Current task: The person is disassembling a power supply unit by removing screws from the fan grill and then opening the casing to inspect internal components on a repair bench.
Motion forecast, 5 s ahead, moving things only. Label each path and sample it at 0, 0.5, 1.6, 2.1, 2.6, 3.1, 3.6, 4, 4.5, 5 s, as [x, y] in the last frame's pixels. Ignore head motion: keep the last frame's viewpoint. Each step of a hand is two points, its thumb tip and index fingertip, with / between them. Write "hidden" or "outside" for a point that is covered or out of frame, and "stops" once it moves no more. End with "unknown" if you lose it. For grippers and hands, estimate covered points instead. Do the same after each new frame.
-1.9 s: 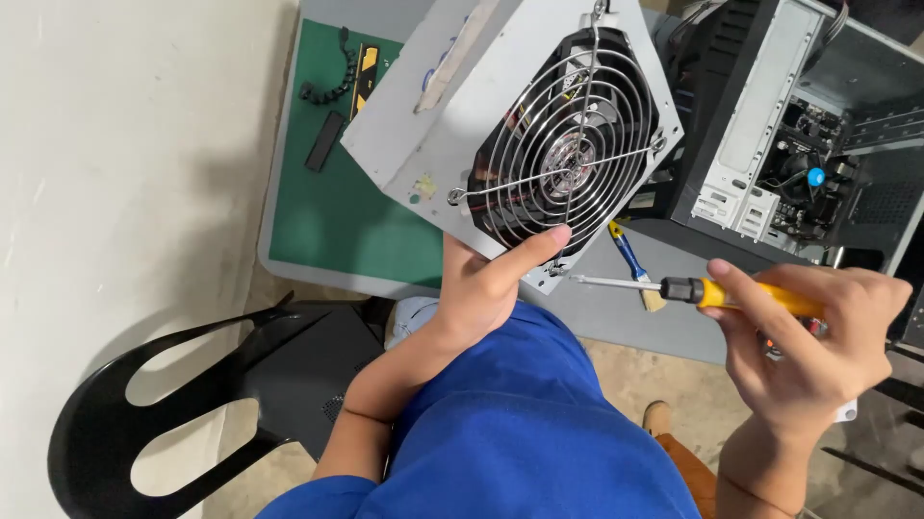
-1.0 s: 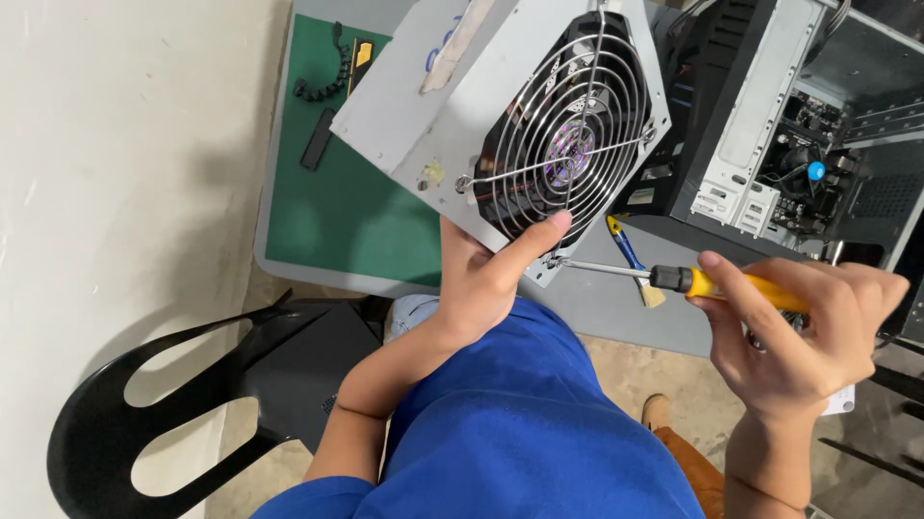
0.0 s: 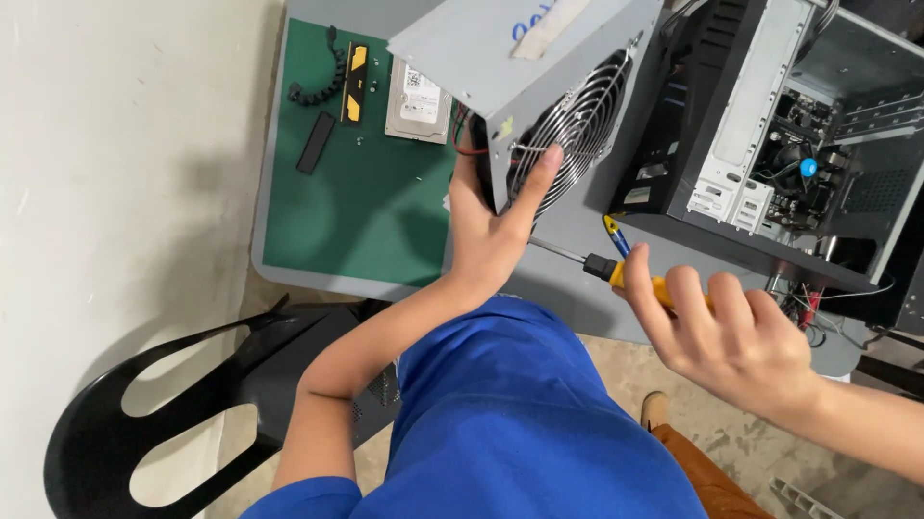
grey power supply cover with fan: [534, 94] [537, 103] [561, 104] [526, 89] [544, 85] [554, 80] [472, 126] [505, 187] [452, 284] [374, 312]
yellow-handled screwdriver: [618, 274] [613, 268] [614, 293] [604, 280] [595, 272] [557, 287] [595, 262] [602, 258] [611, 254] [611, 254]
left hand: [551, 154]/[520, 110] [546, 156]/[520, 116] [554, 160]/[543, 131] [542, 161]/[531, 151] [553, 157]/[521, 112] [538, 165]/[519, 124] [436, 162]/[457, 137] [472, 227]/[494, 190] [421, 376]/[406, 331] [367, 313]/[353, 279]
right hand: [626, 267]/[645, 253] [617, 275]/[645, 256] [615, 328]/[626, 283] [608, 294]/[610, 329] [594, 284]/[600, 265] [551, 272]/[544, 299] [587, 267]/[593, 256] [572, 238]/[590, 204] [497, 301]/[500, 239] [364, 259]/[333, 234]

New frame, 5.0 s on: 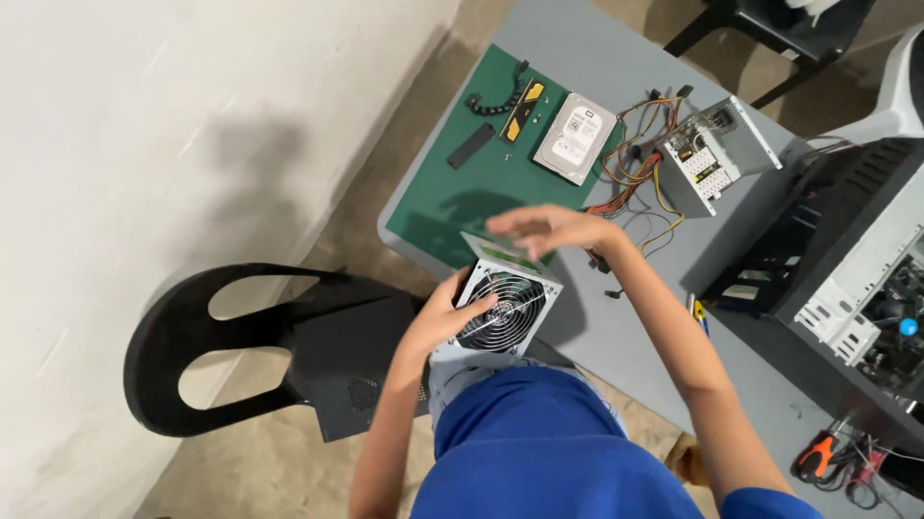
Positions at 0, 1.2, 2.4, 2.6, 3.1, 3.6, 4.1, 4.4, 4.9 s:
grey power supply cover with fan: [501, 306] [595, 318] [689, 364] [692, 386] [687, 389] [692, 362] [685, 354] [685, 352] [692, 319]
left hand: [501, 303]/[488, 272] [601, 308]/[599, 279] [688, 383]/[673, 350] [690, 393]/[683, 367] [701, 397]/[692, 361] [704, 369]/[689, 325] [703, 364]/[693, 330] [710, 344]/[694, 318] [716, 297]/[703, 260]
right hand: [522, 256]/[489, 228] [615, 287]/[617, 286] [706, 359]/[721, 367] [731, 381]/[728, 380] [723, 386]/[727, 384] [743, 366]/[750, 353] [723, 349]/[732, 346] [750, 342]/[758, 335] [676, 364]/[688, 349]

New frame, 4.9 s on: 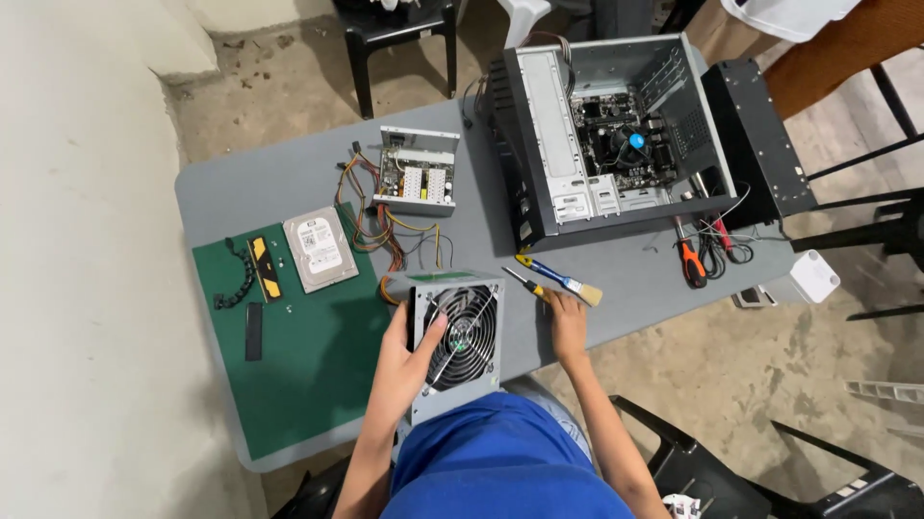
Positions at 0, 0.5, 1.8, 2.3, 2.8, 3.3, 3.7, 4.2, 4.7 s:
grey power supply cover with fan: [455, 339] [448, 316] [447, 305] [458, 287] [473, 286] [481, 286] [498, 282] [502, 318] [479, 305]
yellow-handled screwdriver: [534, 287] [576, 291] [522, 332] [555, 334] [573, 333] [578, 334] [589, 335] [586, 358] [574, 341]
left hand: [444, 317]/[426, 287] [436, 300]/[411, 270] [454, 310]/[425, 282] [478, 302]/[454, 278] [493, 302]/[474, 277] [495, 308]/[474, 278] [510, 306]/[485, 276] [509, 331]/[486, 306] [485, 324]/[470, 292]
right hand: [551, 305]/[546, 288] [598, 299]/[581, 292] [537, 338]/[531, 330] [548, 362]/[563, 316] [567, 362]/[582, 336] [577, 354]/[582, 337] [587, 358]/[579, 342] [578, 376]/[594, 332] [571, 356]/[568, 340]

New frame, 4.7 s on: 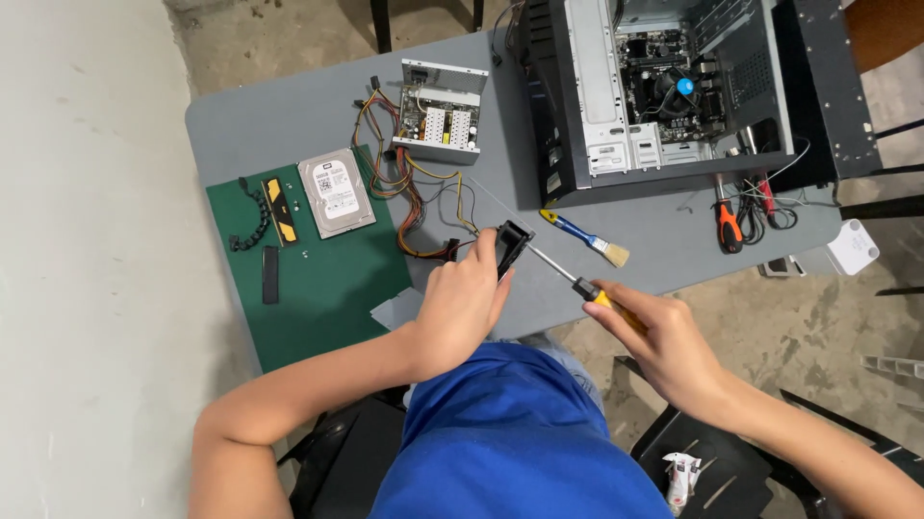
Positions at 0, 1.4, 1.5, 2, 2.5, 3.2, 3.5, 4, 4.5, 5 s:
grey power supply cover with fan: [498, 252] [361, 324] [348, 332] [314, 327] [312, 321] [329, 323] stops
yellow-handled screwdriver: [596, 296] [556, 274] [557, 275] [655, 226] stops
blue and yellow paintbrush: [586, 238] [586, 238] [586, 238] [582, 229] [575, 234] [560, 266] [602, 232] [633, 255] [621, 230] [547, 233]
open power supply base with circuit board and wires: [440, 114] [440, 114] [440, 114] [440, 114] [440, 114] [450, 112] [442, 117] [502, 223] [507, 237] [507, 237]
left hand: [504, 272]/[489, 239] [331, 318]/[323, 318] [315, 326]/[314, 323] [304, 326]/[278, 310] [351, 314]/[350, 299] [431, 154]/[428, 140] [438, 153]/[443, 134] [514, 253]/[510, 255] [446, 219]/[439, 216] [461, 368]/[450, 377]
right hand: [594, 310]/[591, 294] [532, 267]/[533, 248] [529, 261]/[529, 243] [602, 239]/[615, 226] [594, 250]/[605, 240] [580, 279]/[580, 266] [638, 256]/[620, 235] [615, 271]/[623, 274] [600, 229]/[597, 226] [551, 235]/[547, 224]

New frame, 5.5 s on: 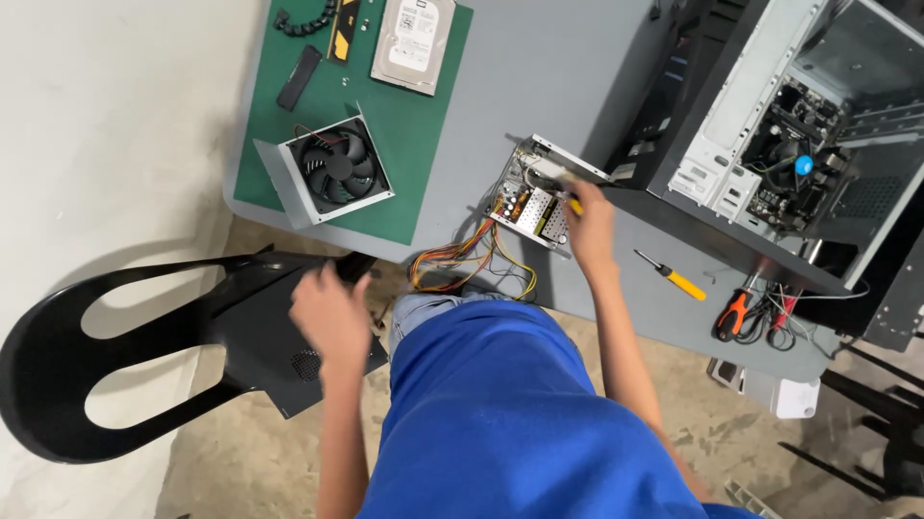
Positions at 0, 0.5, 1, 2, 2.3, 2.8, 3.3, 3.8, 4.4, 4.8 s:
blue and yellow paintbrush: [566, 195] [569, 173] [536, 180] [596, 185] [565, 181] [556, 187] [544, 176] [510, 180] [585, 224] [587, 213]
left hand: [367, 280]/[330, 268] [517, 221]/[493, 197] [519, 217]/[480, 198] [513, 215]/[478, 206] [518, 212]/[479, 204] [510, 216]/[466, 204] [517, 216]/[476, 218] [510, 220]/[485, 213] [506, 218]/[481, 209] [503, 221]/[476, 214]
right hand: [564, 200]/[563, 187] [571, 173]/[574, 169] [526, 171]/[531, 181] [604, 178]/[599, 182] [569, 190]/[569, 176] [545, 177]/[549, 161] [537, 171]/[536, 169] [515, 170]/[517, 180] [579, 210]/[573, 216] [581, 199]/[576, 193]

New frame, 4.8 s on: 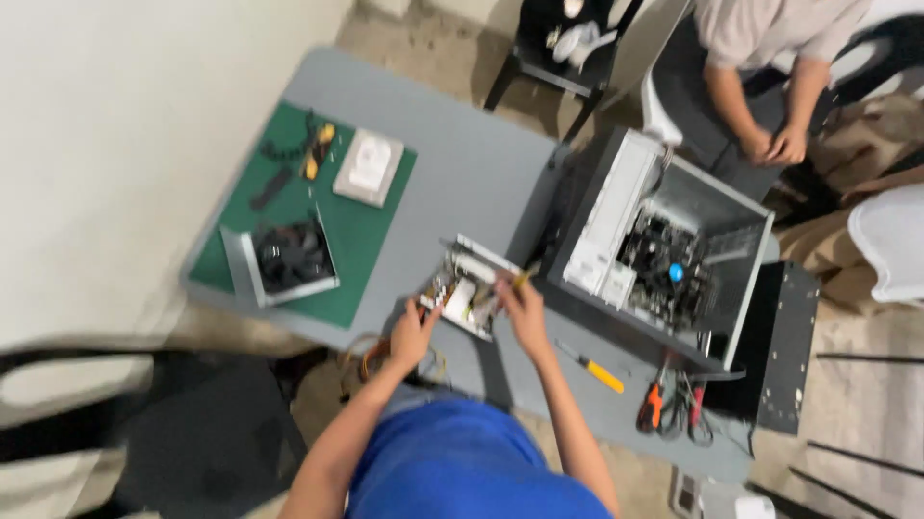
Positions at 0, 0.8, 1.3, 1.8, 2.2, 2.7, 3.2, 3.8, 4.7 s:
blue and yellow paintbrush: [504, 293] [496, 282] [460, 280] [481, 292] [495, 296] [477, 289] [494, 293] [457, 280] [494, 317]
left hand: [439, 306]/[418, 303] [445, 306]/[422, 305] [440, 308]/[409, 310] [447, 311]/[414, 317] [442, 306]/[410, 311] [441, 304]/[411, 308] [442, 304]/[412, 310] [436, 303]/[432, 314] [443, 305]/[408, 280]
right hand: [502, 285]/[499, 282] [495, 274]/[492, 279] [451, 282]/[455, 279] [479, 304]/[480, 300] [483, 316]/[484, 320] [472, 297]/[470, 302] [486, 308]/[484, 309] [450, 288]/[441, 282] [486, 302]/[483, 322]

